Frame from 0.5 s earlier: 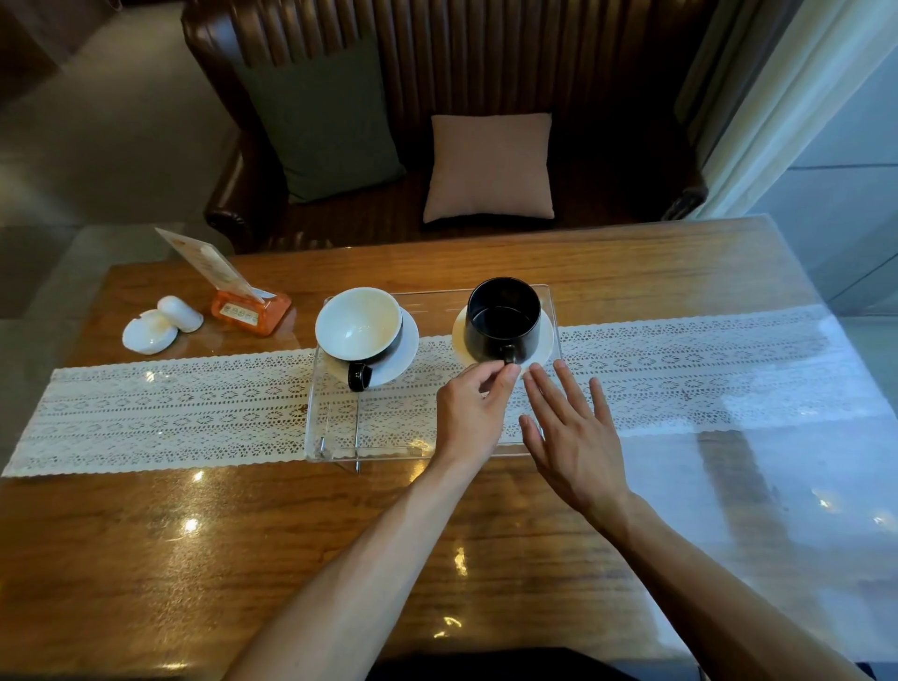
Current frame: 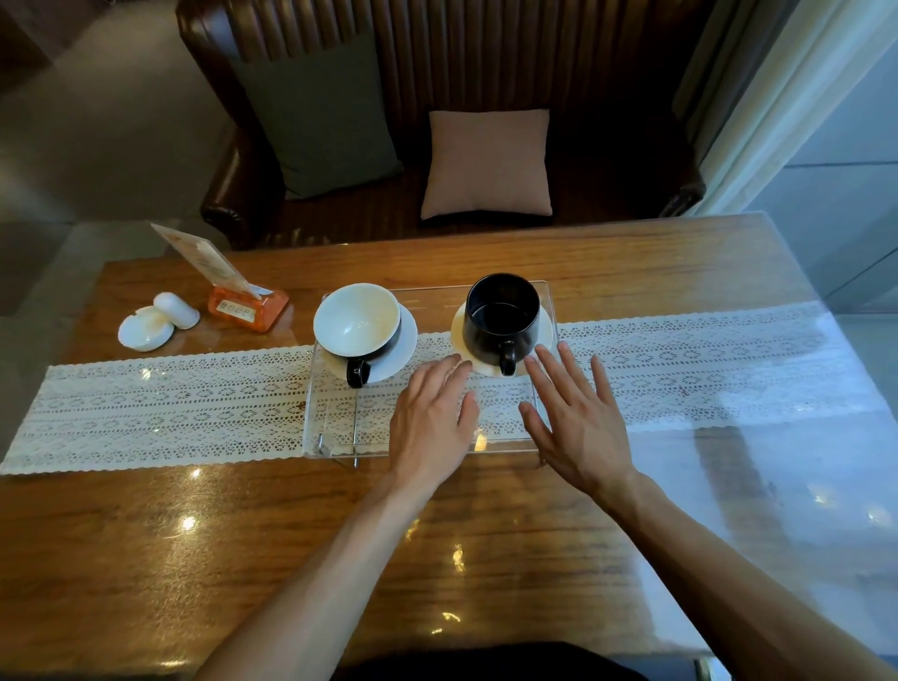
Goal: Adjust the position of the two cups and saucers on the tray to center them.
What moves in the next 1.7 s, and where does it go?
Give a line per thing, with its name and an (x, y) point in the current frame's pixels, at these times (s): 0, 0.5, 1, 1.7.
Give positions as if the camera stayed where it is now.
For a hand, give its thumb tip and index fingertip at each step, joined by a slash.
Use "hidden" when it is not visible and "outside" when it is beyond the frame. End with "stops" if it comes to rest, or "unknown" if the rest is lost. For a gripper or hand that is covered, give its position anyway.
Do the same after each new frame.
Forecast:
left hand: (472, 392)/(466, 363) (480, 404)/(466, 362) (478, 408)/(465, 360) (438, 417)/(445, 392)
right hand: (527, 402)/(533, 358) (527, 403)/(532, 365) (530, 405)/(534, 369) (517, 434)/(514, 409)

